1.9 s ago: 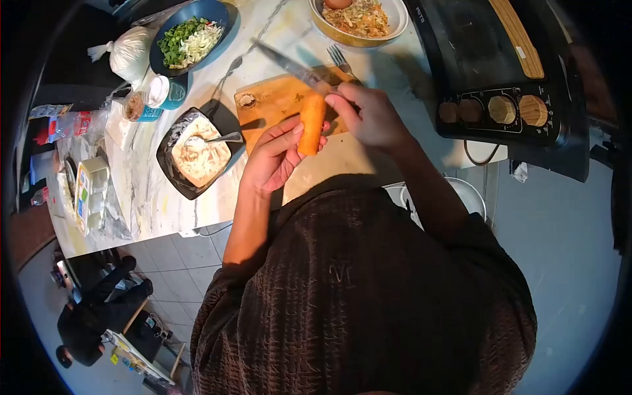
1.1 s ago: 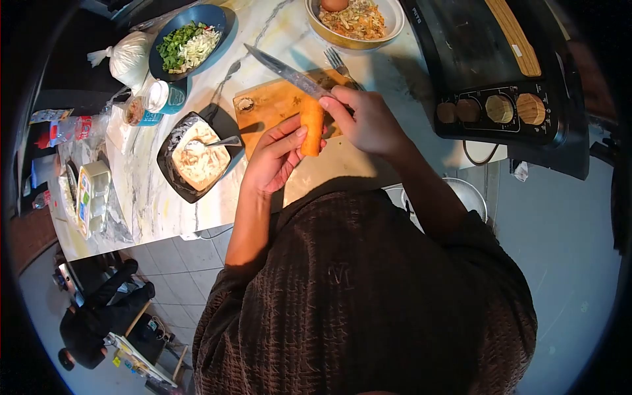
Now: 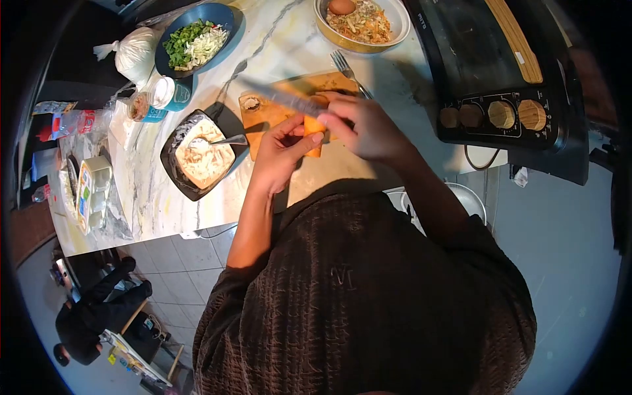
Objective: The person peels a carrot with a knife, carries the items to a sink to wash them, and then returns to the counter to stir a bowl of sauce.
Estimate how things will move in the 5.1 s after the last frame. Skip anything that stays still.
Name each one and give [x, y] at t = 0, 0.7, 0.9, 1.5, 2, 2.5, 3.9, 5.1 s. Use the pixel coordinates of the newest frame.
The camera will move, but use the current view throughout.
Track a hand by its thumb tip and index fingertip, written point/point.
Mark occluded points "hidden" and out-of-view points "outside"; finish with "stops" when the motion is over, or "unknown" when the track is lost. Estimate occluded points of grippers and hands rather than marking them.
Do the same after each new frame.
orange carrot: [315, 125] [316, 126] [318, 128] [314, 125] [314, 119] [313, 118] [317, 121] [274, 109]
kitchen knife: [306, 107] [312, 95] [322, 87] [316, 93] [303, 112] [310, 101] [330, 83] [320, 121]
left hand: [319, 137]/[317, 116] [317, 136]/[318, 115] [323, 140]/[315, 116] [325, 140]/[318, 117] [319, 143]/[322, 126] [322, 144]/[314, 113] [322, 147]/[312, 122] [277, 125]/[275, 113]
right hand: [325, 115]/[334, 117] [332, 107]/[341, 113] [335, 106]/[342, 110] [331, 112]/[341, 117] [327, 124]/[333, 122] [332, 119]/[337, 116] [342, 103]/[349, 110] [328, 137]/[334, 124]

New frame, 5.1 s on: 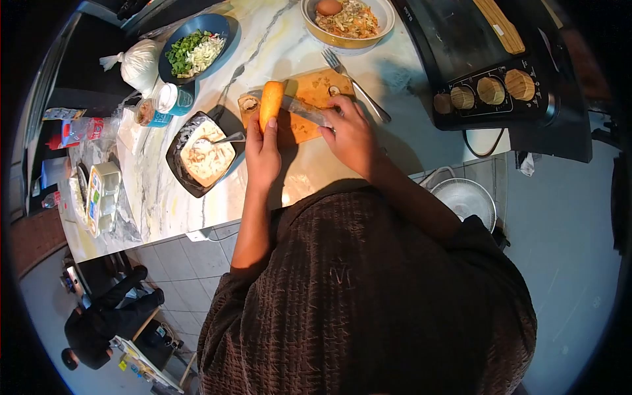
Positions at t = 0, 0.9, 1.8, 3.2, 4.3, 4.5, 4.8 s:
orange carrot: [270, 107] [288, 85] [286, 84] [285, 84] [275, 118] [273, 120] [265, 124]
left hand: [273, 121]/[272, 111] [284, 95]/[288, 87] [282, 94]/[288, 88] [282, 94]/[287, 87] [268, 127]/[282, 128] [268, 132]/[278, 127] [263, 137]/[271, 132]
right hand: [323, 130]/[328, 117] [322, 125]/[313, 108] [321, 120]/[319, 94] [323, 101]/[323, 94] [328, 105]/[327, 96] [332, 130]/[341, 117] [333, 134]/[342, 121]

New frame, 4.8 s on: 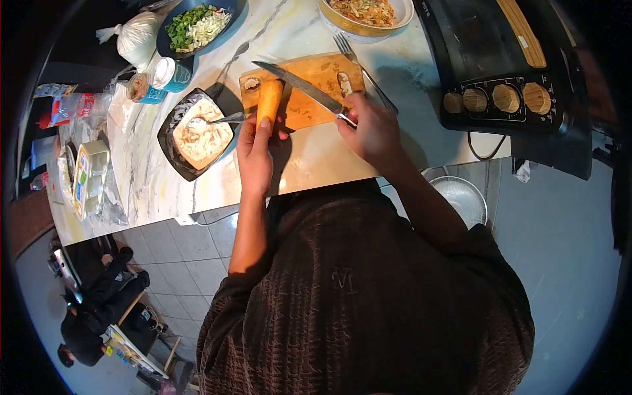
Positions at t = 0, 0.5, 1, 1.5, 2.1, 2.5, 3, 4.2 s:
orange carrot: [268, 106] [259, 107] [265, 103] [267, 99] [269, 99] [270, 99] [273, 97] [288, 115]
kitchen knife: [324, 100] [304, 115] [319, 99] [332, 90] [331, 88] [356, 81] [340, 92] [362, 82]
left hand: [265, 120]/[273, 114] [256, 126]/[264, 118] [261, 122]/[264, 108] [263, 116]/[266, 103] [265, 115]/[269, 102] [267, 113]/[270, 101] [268, 112]/[271, 99] [306, 130]/[298, 118]
right hand: [340, 122]/[350, 109] [329, 132]/[330, 126] [340, 123]/[342, 118] [353, 118]/[356, 112] [355, 118]/[359, 108] [372, 107]/[376, 101] [361, 123]/[367, 115] [381, 118]/[386, 109]

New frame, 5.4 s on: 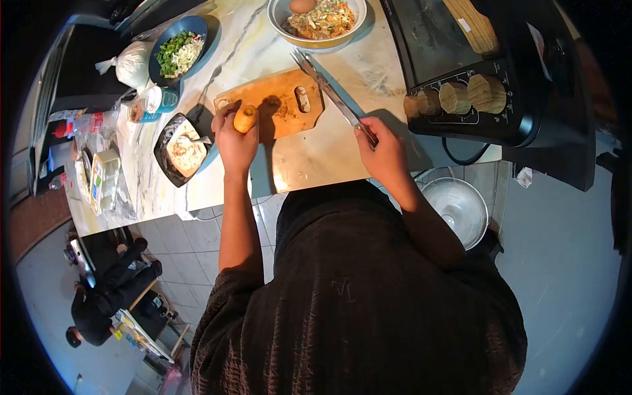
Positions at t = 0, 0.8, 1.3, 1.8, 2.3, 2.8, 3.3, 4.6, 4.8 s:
orange carrot: [245, 118] [225, 136] [232, 152] [222, 183] [213, 180] [215, 183] [216, 182] [214, 184] [209, 189]
kitchen knife: [342, 106] [298, 97] [308, 100] [317, 94] [305, 87] [296, 94] stops
wooden cutting board: [272, 107] [269, 111] [279, 128] [274, 154] [269, 160] [273, 168] [276, 166] [270, 165] [266, 167]
left hand: [256, 115]/[244, 109] [241, 129]/[237, 134] [253, 148]/[248, 149] [242, 177]/[237, 174] [232, 178]/[228, 177] [234, 183]/[232, 183] [236, 184]/[233, 183] [233, 184]/[230, 182] [229, 188]/[225, 186]
right hand: [359, 132]/[363, 124] [319, 121]/[329, 115] [331, 125]/[339, 118] [346, 118]/[347, 104] [336, 108]/[338, 92] [306, 109]/[295, 96] [304, 106]/[297, 103] [314, 112]/[308, 99] [305, 104]/[299, 92]

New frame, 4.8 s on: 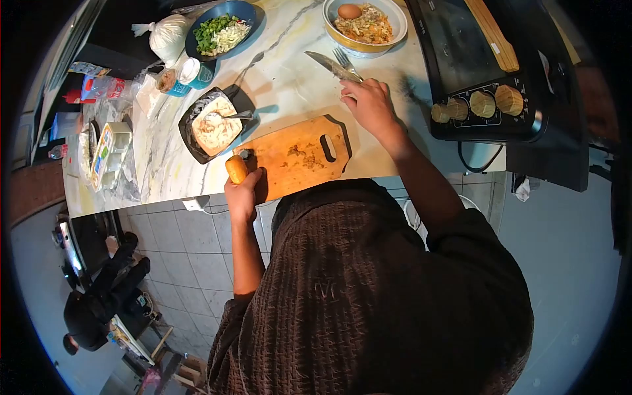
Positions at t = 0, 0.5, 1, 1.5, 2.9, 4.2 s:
orange carrot: [236, 170] [239, 165] [258, 153] [256, 155] [253, 154] [258, 147]
wooden cutting board: [293, 158] [296, 156] [310, 148] [308, 148] [310, 145] [312, 140]
left hand: [258, 171]/[254, 170] [261, 167]/[256, 167] [281, 157]/[276, 155] [279, 159]/[275, 159] [275, 156]/[270, 154] [280, 150]/[275, 151]
right hand: [346, 99]/[342, 86] [320, 112]/[318, 101] [314, 139]/[304, 127] [321, 140]/[313, 132] [361, 88]/[369, 83] [335, 124]/[332, 113]

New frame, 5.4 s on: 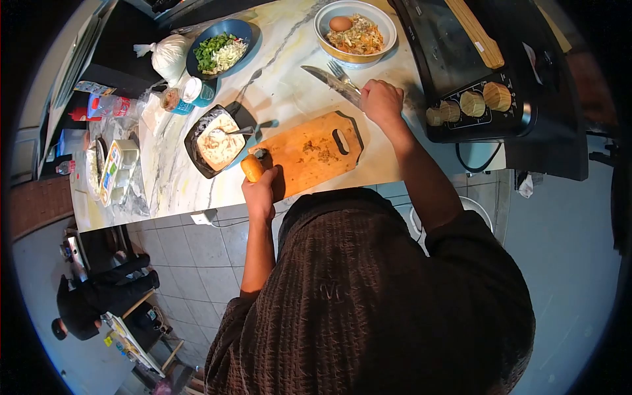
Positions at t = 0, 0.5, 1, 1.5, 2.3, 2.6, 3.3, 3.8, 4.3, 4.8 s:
orange carrot: [253, 168] [256, 162] [265, 158] [262, 169] [263, 161] [251, 175] [251, 185] [251, 186] [248, 186] [258, 171]
kitchen knife: [353, 96] [353, 96] [353, 96] [358, 98] [361, 98] [323, 78] [310, 75] [312, 77] [317, 80] [321, 93]
wooden cutting board: [307, 154] [307, 152] [321, 147] [319, 154] [322, 163] [309, 169] [307, 167] [305, 167] [303, 165] [312, 158]
left hand: [274, 167]/[267, 170] [278, 164]/[273, 164] [287, 158]/[280, 163] [285, 169]/[280, 170] [285, 167]/[279, 169] [273, 177]/[269, 176] [272, 184]/[266, 186] [271, 183]/[265, 184] [270, 184]/[265, 186] [280, 171]/[276, 173]
right hand: [363, 90]/[368, 92] [321, 134]/[314, 115] [371, 117]/[374, 110] [378, 124]/[383, 115] [385, 129]/[388, 126] [346, 96]/[352, 90] [333, 90]/[341, 84] [340, 96]/[342, 90] [336, 107]/[343, 97] [335, 144]/[345, 132]

